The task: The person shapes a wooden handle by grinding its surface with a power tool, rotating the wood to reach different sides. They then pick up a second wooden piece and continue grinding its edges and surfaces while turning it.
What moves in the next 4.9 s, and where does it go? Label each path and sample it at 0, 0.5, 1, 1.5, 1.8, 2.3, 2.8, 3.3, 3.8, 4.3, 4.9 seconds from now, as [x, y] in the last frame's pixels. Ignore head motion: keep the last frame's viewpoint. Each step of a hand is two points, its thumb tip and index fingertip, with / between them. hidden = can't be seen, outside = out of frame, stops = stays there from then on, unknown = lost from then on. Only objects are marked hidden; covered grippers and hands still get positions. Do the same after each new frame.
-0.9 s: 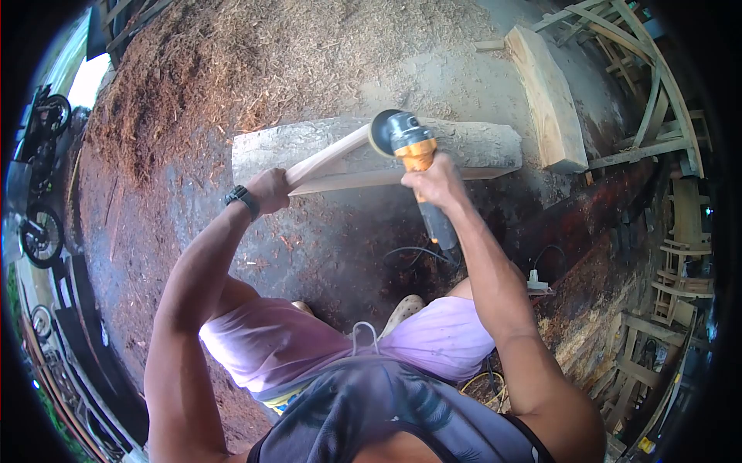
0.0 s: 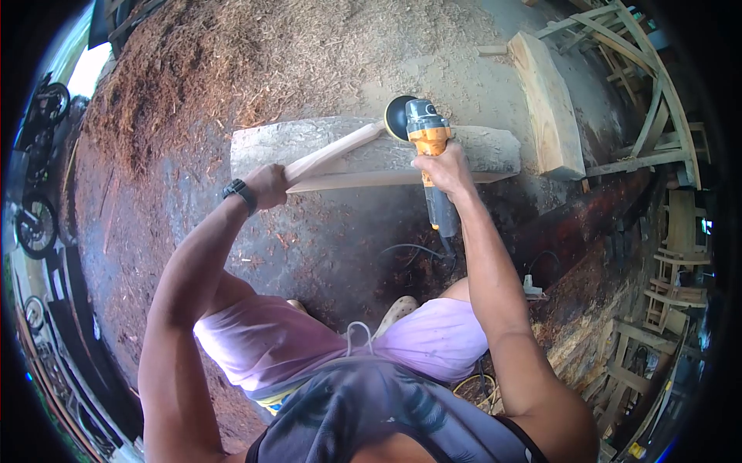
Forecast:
orange and black angle grinder: [431, 150] [420, 150] [381, 165] [406, 160] [431, 151] [378, 171] [396, 169] [366, 188] [427, 156] [357, 196] [403, 175]
pale wooden handle: [325, 155] [323, 156] [322, 159] [324, 157] [323, 156] [318, 161] [322, 157] [309, 165] [326, 154] [300, 170] [325, 163]
right hand: [418, 158]/[425, 152] [404, 157]/[411, 152] [371, 177]/[380, 165] [393, 172]/[401, 162] [416, 159]/[422, 156] [366, 183]/[376, 172] [385, 183]/[395, 169] [361, 199]/[372, 180] [412, 166]/[421, 157] [353, 207]/[362, 185] [389, 189]/[397, 175]

